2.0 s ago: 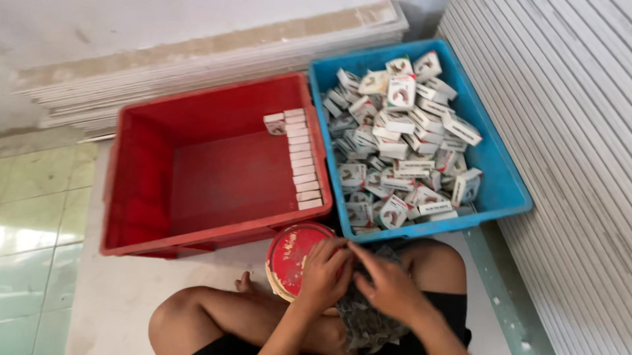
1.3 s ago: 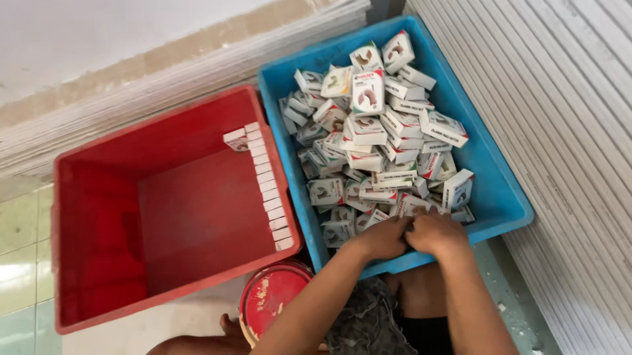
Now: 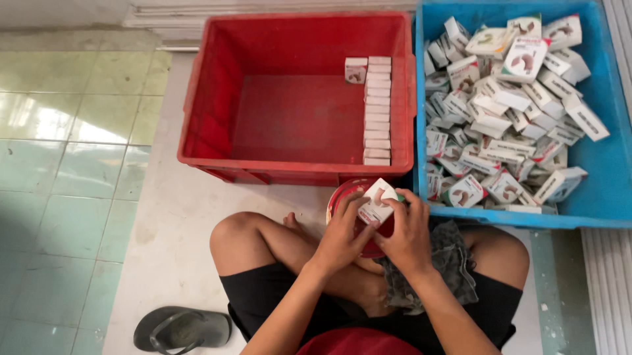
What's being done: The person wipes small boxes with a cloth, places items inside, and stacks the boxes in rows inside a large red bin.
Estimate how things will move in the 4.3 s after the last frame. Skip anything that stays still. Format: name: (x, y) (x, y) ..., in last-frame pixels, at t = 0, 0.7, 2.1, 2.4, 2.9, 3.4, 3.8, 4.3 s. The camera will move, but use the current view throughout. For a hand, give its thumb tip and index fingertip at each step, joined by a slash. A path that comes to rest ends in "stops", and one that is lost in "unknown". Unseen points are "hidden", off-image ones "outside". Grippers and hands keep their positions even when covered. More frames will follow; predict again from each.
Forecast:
small white printed box: (378, 202) (379, 216) (373, 223) (373, 221) (370, 224) (367, 213) (367, 217) (375, 215)
dark gray patterned cloth: (439, 268) (439, 268) (423, 257) (418, 243) (408, 228) (405, 233) (398, 219) (423, 255)
left hand: (377, 224)/(369, 198) (360, 222)/(368, 196) (371, 247)/(362, 200) (369, 248)/(362, 200) (370, 250)/(362, 199) (365, 247)/(358, 198) (372, 244)/(356, 193) (381, 245)/(368, 190)
right hand: (371, 225)/(386, 201) (380, 240)/(385, 209) (433, 260)/(434, 228) (394, 267)/(379, 233) (388, 220)/(382, 193) (370, 241)/(357, 217) (383, 209)/(380, 184) (428, 245)/(427, 219)

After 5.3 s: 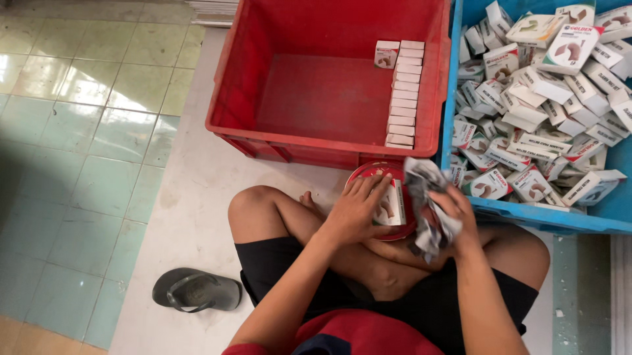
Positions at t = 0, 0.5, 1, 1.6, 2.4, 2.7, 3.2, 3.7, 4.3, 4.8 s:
small white printed box: (389, 203) (385, 200) (379, 200) (389, 201) (405, 203) (389, 215) (405, 212) (388, 217) (394, 217) (393, 208)
dark gray patterned cloth: (429, 207) (419, 218) (415, 207) (410, 212) (431, 232) (421, 217) (424, 230) (410, 224) (422, 222) (419, 225)
left hand: (391, 232)/(390, 178) (378, 231)/(376, 178) (378, 224)/(368, 171) (375, 225)/(363, 176) (398, 216)/(394, 187) (387, 218)/(386, 199) (394, 224)/(395, 207) (370, 236)/(385, 206) (398, 223)/(398, 192) (388, 215)/(390, 187)
right hand: (429, 196)/(425, 188) (395, 243)/(383, 217) (393, 195)/(388, 171) (374, 208)/(361, 191) (437, 230)/(442, 205) (409, 221)/(395, 197) (433, 212)/(430, 194) (410, 217)/(414, 195) (431, 215)/(429, 200) (431, 212)/(431, 199)

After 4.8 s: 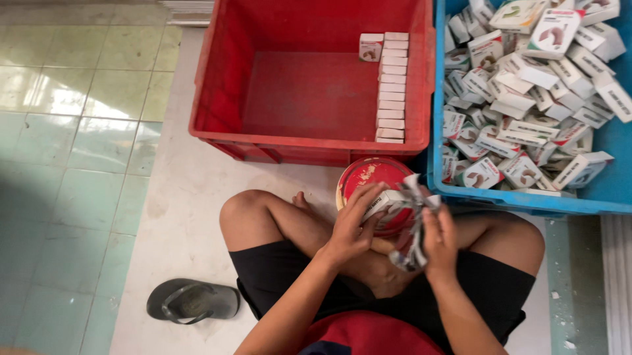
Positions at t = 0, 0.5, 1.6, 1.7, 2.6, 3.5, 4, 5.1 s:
dark gray patterned cloth: (415, 223) (399, 216) (438, 262) stops
left hand: (382, 213)/(382, 185) (372, 219)/(384, 201) (376, 213)/(387, 219) (382, 218)/(389, 219) (383, 222)/(378, 187) (380, 208)/(382, 195) (380, 209)/(381, 199) (383, 187)/(386, 185)
right hand: (424, 206)/(424, 193) (396, 224)/(386, 203) (419, 229)/(421, 212) (420, 218)/(421, 200) (383, 214)/(383, 196) (394, 204)/(396, 178) (391, 214)/(395, 179) (392, 208)/(396, 200)

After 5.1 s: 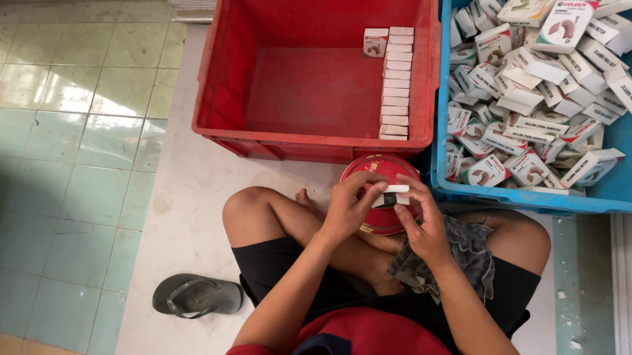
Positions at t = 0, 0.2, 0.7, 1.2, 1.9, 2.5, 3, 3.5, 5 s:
clear bag of white clips: hidden hidden (395, 201) (392, 204) (389, 208) (387, 205) (385, 204) (400, 190) (400, 196)
left hand: (385, 184)/(388, 182) (387, 188)/(387, 186) (377, 177)/(373, 171) (393, 205)/(387, 186) (365, 202)/(383, 187) (390, 216)/(386, 181) stops
right hand: (395, 205)/(398, 197) (396, 204)/(396, 181) (418, 190)/(406, 174) (414, 200)/(405, 197) (412, 204)/(402, 196) (402, 209)/(406, 207) (393, 207)/(405, 206) (420, 179)/(417, 177) (415, 195)/(409, 189)

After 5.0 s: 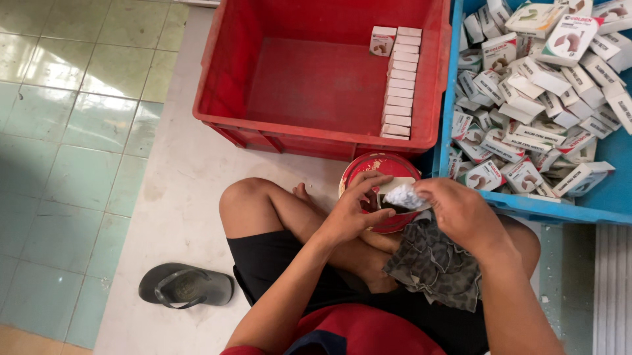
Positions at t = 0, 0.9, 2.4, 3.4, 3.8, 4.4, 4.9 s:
small white printed box: (397, 199) (400, 197) (401, 198) (401, 195) (400, 198) (398, 204) (409, 217)
left hand: (392, 214)/(390, 178) (377, 194)/(387, 183) (391, 207)/(394, 196) (392, 206)/(396, 184) (389, 200)/(386, 168) (394, 213)/(389, 180) (412, 240)/(415, 187)
right hand: (420, 196)/(415, 190) (433, 200)/(419, 195) (416, 202)/(413, 195) (405, 206)/(425, 182) (414, 199)/(424, 178) (387, 190)/(404, 177) (420, 194)/(407, 185)

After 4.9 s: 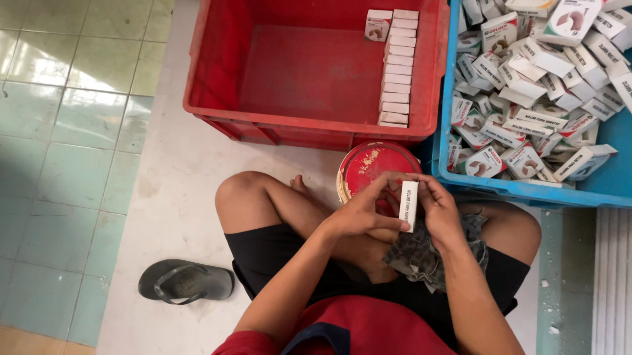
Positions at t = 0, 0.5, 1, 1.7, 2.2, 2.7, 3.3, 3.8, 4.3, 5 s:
small white printed box: (408, 206) (398, 207) (395, 201) (399, 202) (391, 200) (395, 174) (378, 28) (383, 25) (377, 28) (377, 28)
left hand: (411, 230)/(413, 176) (416, 197)/(419, 186) (423, 196)/(426, 198) (424, 183)/(422, 183) (383, 169)/(385, 174) (389, 166)/(388, 143) (370, 40)/(377, 24) (373, 32)/(373, 31) (364, 54)/(363, 36) (400, 206)/(404, 188)
right hand: (418, 182)/(405, 174) (408, 199)/(411, 183) (405, 208)/(417, 189) (444, 194)/(416, 179) (400, 183)/(398, 173) (414, 169)/(411, 162) (381, 40)/(380, 27) (367, 76)/(377, 44) (367, 73)/(371, 43) (395, 204)/(400, 175)

